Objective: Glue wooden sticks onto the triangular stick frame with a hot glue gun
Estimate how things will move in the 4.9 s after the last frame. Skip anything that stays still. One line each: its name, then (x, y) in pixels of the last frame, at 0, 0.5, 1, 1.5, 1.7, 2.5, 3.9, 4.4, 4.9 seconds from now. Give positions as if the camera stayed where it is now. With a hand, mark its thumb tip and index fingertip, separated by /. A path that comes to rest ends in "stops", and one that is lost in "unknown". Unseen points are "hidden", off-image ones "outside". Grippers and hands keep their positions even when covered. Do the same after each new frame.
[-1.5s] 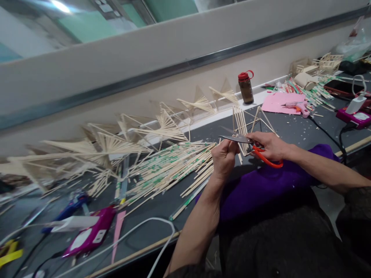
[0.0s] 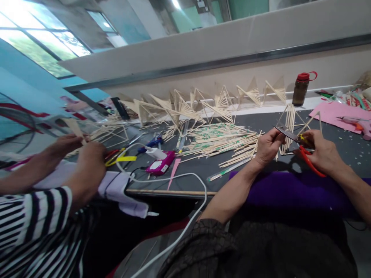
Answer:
left hand: (285, 133)/(284, 137) (286, 133)/(284, 135) (285, 132)/(285, 136) (287, 132)/(287, 137) (289, 133)/(286, 142) (288, 134)/(283, 145) (279, 134)/(277, 142) (286, 134)/(283, 134) (286, 134)/(285, 141)
right hand: (293, 149)/(301, 137) (291, 149)/(300, 142) (295, 148)/(300, 140) (293, 149)/(301, 139) (292, 150)/(301, 140) (298, 150)/(301, 146) (294, 148)/(296, 141) (297, 148)/(302, 145) (294, 148)/(303, 145)

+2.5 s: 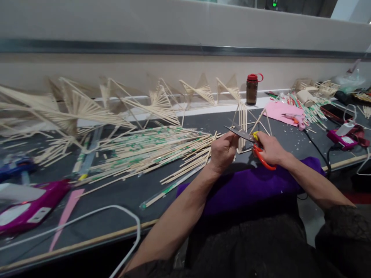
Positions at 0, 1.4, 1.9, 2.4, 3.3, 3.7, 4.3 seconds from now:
scissors with red and yellow handles: (253, 141) (249, 140) (252, 139) (254, 140) (253, 140) (252, 137) (247, 136)
left hand: (239, 135)/(237, 146) (233, 135)/(232, 144) (239, 135)/(236, 136) (238, 135)/(238, 142) (238, 136)/(237, 145) (239, 135)/(237, 136) (235, 137)/(232, 138)
right hand: (253, 149)/(255, 144) (250, 148)/(251, 141) (251, 147)/(256, 144) (249, 148)/(257, 144) (253, 148)/(254, 144) (252, 146)/(254, 140) (247, 146)/(251, 137)

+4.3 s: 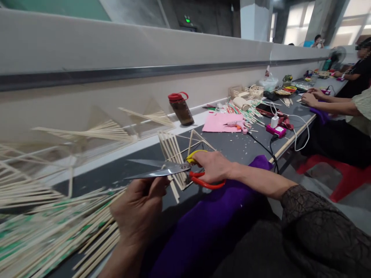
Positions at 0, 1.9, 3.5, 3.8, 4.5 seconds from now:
scissors with red and yellow handles: (187, 168) (192, 166) (190, 171) (191, 169) (197, 169)
right hand: (191, 178)/(193, 166) (191, 177)/(194, 164) (189, 188)/(191, 170) (192, 180)/(195, 170) (195, 183)/(202, 170)

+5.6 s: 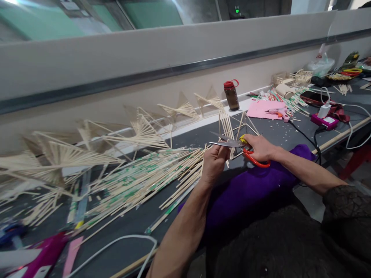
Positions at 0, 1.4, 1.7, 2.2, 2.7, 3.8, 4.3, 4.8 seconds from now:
left hand: (228, 143)/(226, 157) (229, 144)/(227, 159) (230, 145)/(228, 159) (229, 144)/(227, 157) (227, 143)/(227, 152) (229, 143)/(227, 151) (228, 143)/(227, 147) (229, 145)/(231, 153)
right hand: (244, 153)/(243, 146) (240, 158)/(242, 146) (242, 156)/(244, 147) (243, 153)/(244, 147) (239, 157)/(242, 146) (243, 152)/(244, 147) (238, 156)/(242, 145) (239, 160)/(243, 147)

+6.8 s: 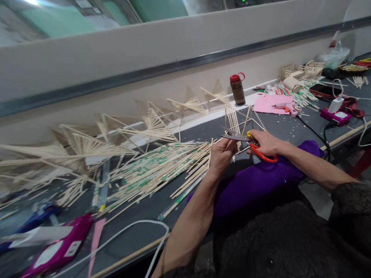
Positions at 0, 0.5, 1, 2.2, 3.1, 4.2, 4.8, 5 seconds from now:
scissors with red and yellow handles: (249, 141) (249, 137) (248, 139) (256, 126) (279, 127) stops
thin wooden stick: (227, 134) (227, 133) (226, 134) (229, 133) (229, 131) (244, 120) (238, 116) (236, 114)
left hand: (237, 138)/(237, 150) (239, 138)/(236, 141) (233, 137)/(235, 149) (230, 133)/(233, 134) (231, 132)/(233, 133) (237, 136)/(239, 138) (237, 137)/(236, 144) (236, 135)/(235, 143)
right hand: (248, 152)/(249, 142) (249, 147)/(250, 140) (245, 152)/(248, 140) (250, 133)/(257, 128) (279, 127)/(286, 122) (249, 101)/(251, 106) (238, 89)/(242, 95) (236, 87)/(239, 93)

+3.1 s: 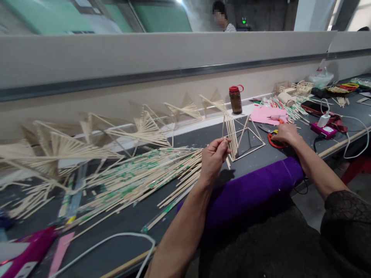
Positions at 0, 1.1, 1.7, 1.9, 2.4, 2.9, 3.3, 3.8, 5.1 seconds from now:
thin wooden stick: (227, 140) (243, 130) (237, 126) (236, 124) (233, 112) (221, 139) (227, 133) (191, 132) (203, 116)
left hand: (229, 140)/(231, 142) (236, 145)/(237, 147) (235, 145)/(233, 152) (235, 143)/(233, 151) (222, 129)/(226, 135) (226, 146)/(229, 158) (227, 148)/(223, 154) (203, 130)/(203, 135) (209, 119)/(210, 124)
right hand: (273, 138)/(280, 133) (249, 113)/(251, 118) (240, 102)/(242, 107) (238, 100)/(240, 105) (240, 89)/(240, 93) (218, 120)/(218, 123) (213, 120)/(211, 128) (216, 140)/(216, 147) (249, 91)/(251, 98)

